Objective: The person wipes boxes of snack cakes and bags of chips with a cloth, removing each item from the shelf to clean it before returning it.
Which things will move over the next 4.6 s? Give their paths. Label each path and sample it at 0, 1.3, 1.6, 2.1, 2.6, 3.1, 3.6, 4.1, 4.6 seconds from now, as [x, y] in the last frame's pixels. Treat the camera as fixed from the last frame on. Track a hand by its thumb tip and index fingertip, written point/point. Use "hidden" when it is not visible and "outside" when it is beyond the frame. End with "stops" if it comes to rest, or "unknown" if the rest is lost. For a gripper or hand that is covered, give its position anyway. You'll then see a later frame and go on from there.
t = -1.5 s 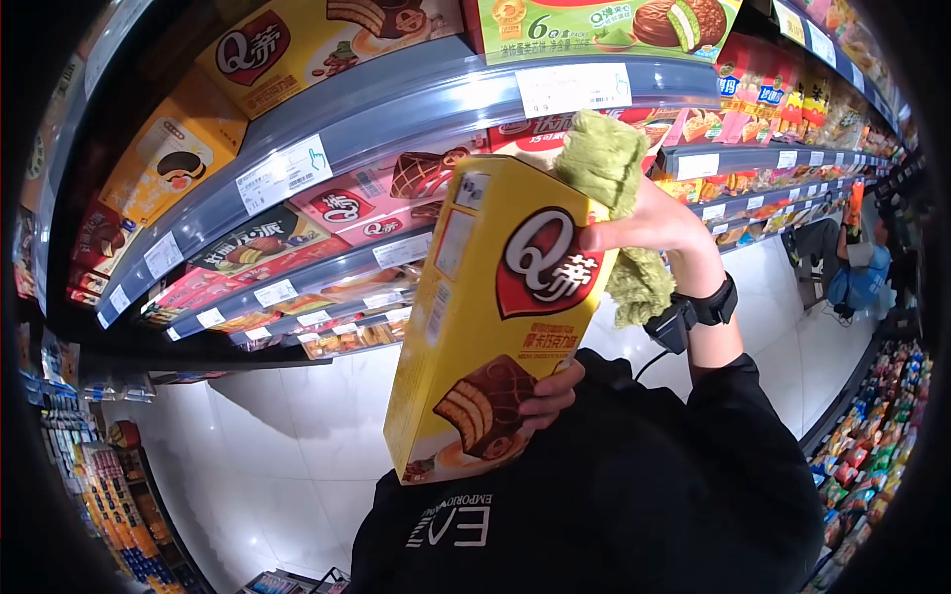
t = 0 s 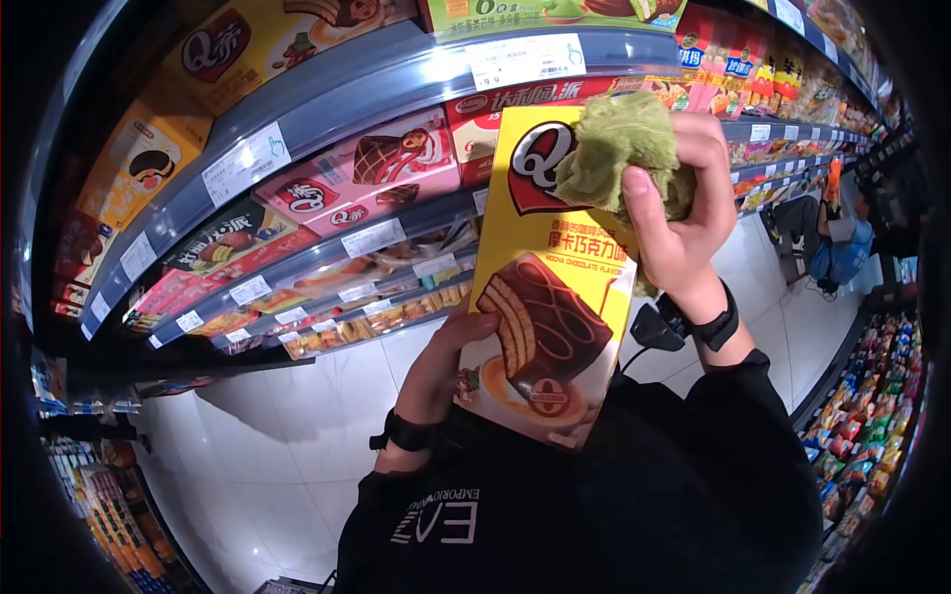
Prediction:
yellow snack cake box: [550, 279] [558, 351] [513, 320] [495, 354] [496, 354] [510, 335] [502, 351] [449, 291] [240, 49]
green cloth: [624, 156] hidden [518, 415] [600, 295] [635, 279] [651, 326] [593, 357] [599, 352] [568, 381]
left hand: [499, 320]/[509, 269] [471, 372]/[510, 346] [502, 363]/[543, 374] [498, 398]/[526, 432] [485, 397]/[516, 431] [482, 359]/[507, 341] [470, 388]/[466, 330] [362, 337]/[329, 297] [169, 166]/[83, 130]
right hand: [627, 168]/[652, 145] [617, 340]/[608, 291] [528, 433]/[528, 423] [599, 322]/[613, 321] [631, 271]/[647, 234] [611, 323]/[619, 276] [569, 349]/[583, 299] [589, 322]/[600, 299] [547, 362]/[549, 344]

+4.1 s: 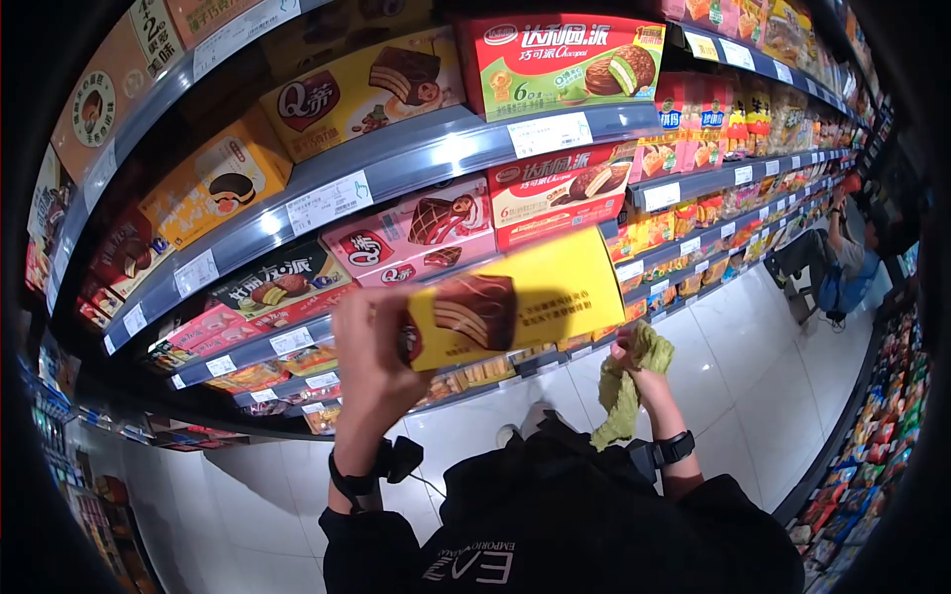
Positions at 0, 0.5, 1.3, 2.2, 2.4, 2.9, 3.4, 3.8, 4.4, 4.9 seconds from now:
yellow snack cake box: [508, 301] [368, 96] [371, 79] [399, 97] [401, 96] [313, 179] hidden hidden hidden hidden
green cloth: [629, 379] [603, 413] [608, 409] [611, 417] [612, 424] [599, 476] [610, 558] outside outside outside
left hand: [433, 342]/[418, 291] [296, 167]/[258, 92] [298, 145]/[302, 56] [335, 99]/[318, 74] [346, 113]/[321, 81] [422, 234]/[419, 212] [454, 483]/[448, 463] outside outside unknown
right hand: [617, 351]/[623, 334] [582, 396]/[582, 381] [592, 395]/[593, 388] [597, 402]/[599, 396] [599, 411]/[600, 406] [593, 454]/[591, 469] [605, 554]/[601, 547] outside outside outside

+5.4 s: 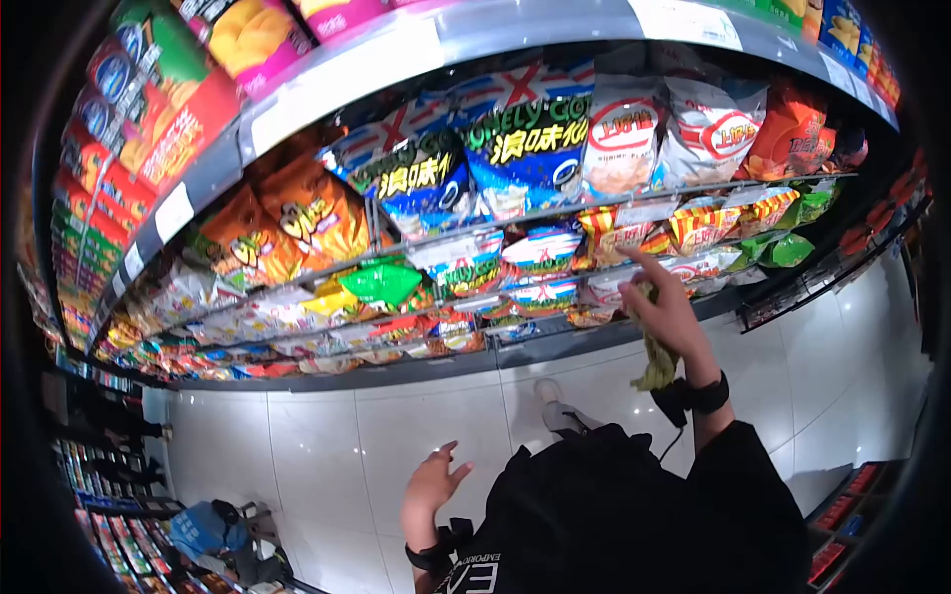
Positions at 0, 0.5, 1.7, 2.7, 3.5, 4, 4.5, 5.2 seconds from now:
green cloth: [654, 345] [613, 221] [614, 340] [583, 358] [558, 334] [611, 364] [595, 346] [600, 361]
blue Lonely God chip bag: [528, 141] [541, 173] [521, 305] [481, 339] [482, 361] [542, 363] [510, 349] [517, 340]
left hand: [481, 464]/[463, 442] [507, 226]/[467, 172] [501, 326]/[455, 275] [399, 350]/[412, 326] [434, 360]/[467, 348] [467, 327]/[486, 316] [467, 355]/[458, 326] [478, 345]/[447, 314]
right hand: [624, 293]/[624, 254] [558, 186]/[575, 152] [599, 347]/[583, 302] [551, 352]/[529, 333] [547, 331]/[516, 304] [578, 348]/[552, 312] [573, 325]/[550, 297] [577, 375]/[541, 342]

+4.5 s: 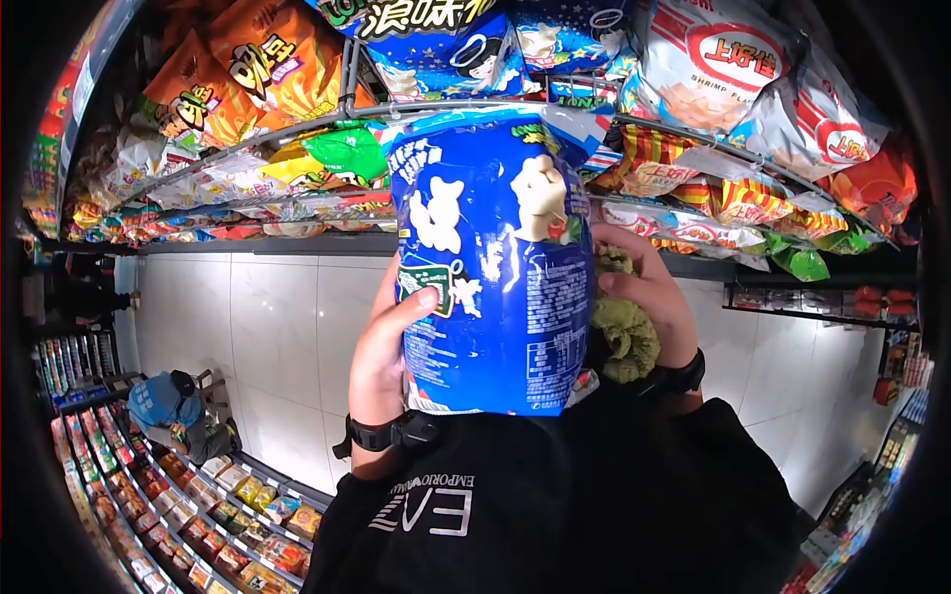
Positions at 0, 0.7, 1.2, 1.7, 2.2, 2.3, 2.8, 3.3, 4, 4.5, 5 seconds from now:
green cloth: [621, 324] [618, 341] [612, 335] [630, 341] [631, 345] [631, 348] [634, 352] [630, 348] [620, 313] [665, 183] [655, 172]
blue Lonely God chip bag: [495, 260] [499, 260] [491, 253] [509, 259] [498, 267] [493, 268] [510, 256] [557, 234] [518, 219] [672, 26] [640, 18]
left hand: [443, 295]/[438, 237] [462, 291]/[425, 223] [427, 258]/[416, 217] [424, 248]/[436, 226] [425, 282]/[401, 229] [427, 290]/[393, 230] [425, 299]/[458, 262] [518, 278]/[490, 210] [503, 337]/[457, 234] [555, 85]/[522, 20] [576, 93]/[534, 23]
right hand: [600, 285]/[579, 233] [584, 351]/[546, 286] [580, 334]/[543, 275] [607, 340]/[571, 274] [601, 335]/[566, 273] [601, 333]/[570, 269] [671, 368]/[596, 327] [592, 294]/[580, 233] [591, 273]/[609, 217] [680, 111]/[723, 78] [641, 105]/[694, 64]

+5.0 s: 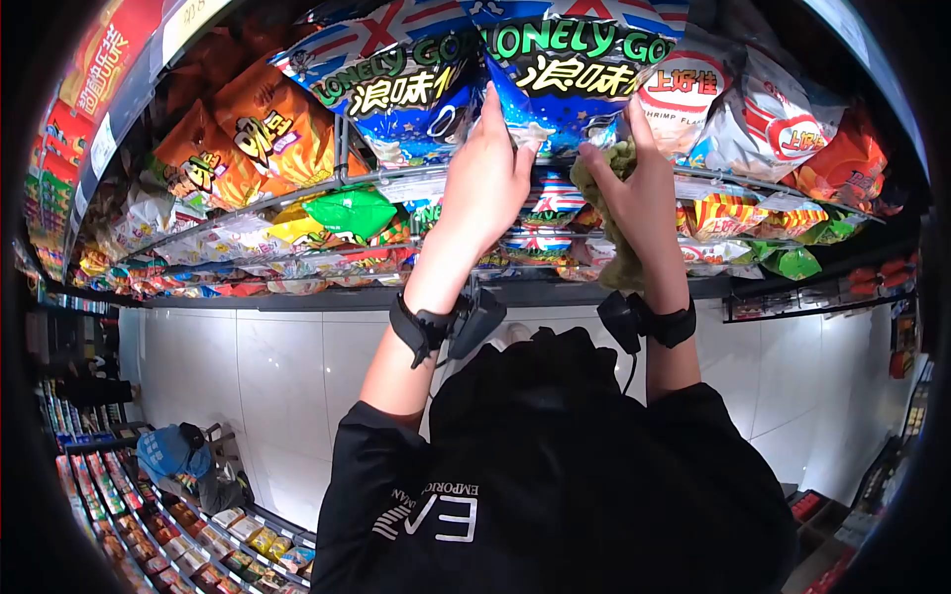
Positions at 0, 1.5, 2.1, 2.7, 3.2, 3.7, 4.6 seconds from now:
green cloth: [612, 208] [572, 413] [521, 486] [538, 507] [544, 535] [551, 511] [554, 515]
blue Lonely God chip bag: [576, 74] [536, 95] stops
red Lonely God chip bag: [550, 198] [490, 382] [424, 414] [470, 395] [510, 455] [494, 437] [498, 442]
left hand: [535, 149]/[493, 89] [465, 425]/[451, 318] [401, 440]/[416, 392] [414, 413]/[457, 390] [448, 447]/[498, 426] [474, 458]/[481, 414] [441, 437]/[485, 423]
right hand: [591, 150]/[637, 101] [583, 358]/[583, 333] [496, 475]/[489, 409] [510, 497]/[516, 441] [532, 520]/[531, 447] [524, 482]/[539, 434] [528, 483]/[530, 436]

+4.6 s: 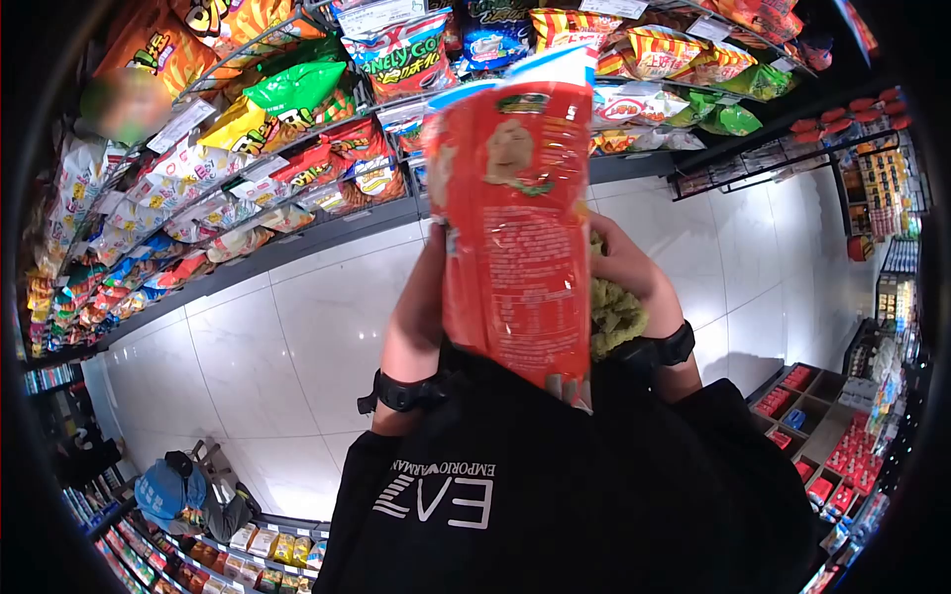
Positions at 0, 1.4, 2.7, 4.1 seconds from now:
green cloth: [612, 304] [621, 251] [583, 108] [644, 79]
red Lonely God chip bag: [516, 223] [569, 144] [507, 27] outside
red and yellow striped Oishi snack bag: [574, 30] [574, 30] [574, 30] [596, 44]
left hand: [447, 221]/[493, 201] [544, 187]/[526, 162] [486, 60]/[463, 63] [562, 42]/[562, 36]
right hand: [569, 263]/[547, 216] [587, 229]/[588, 180] [550, 77]/[543, 58] [630, 51]/[633, 48]

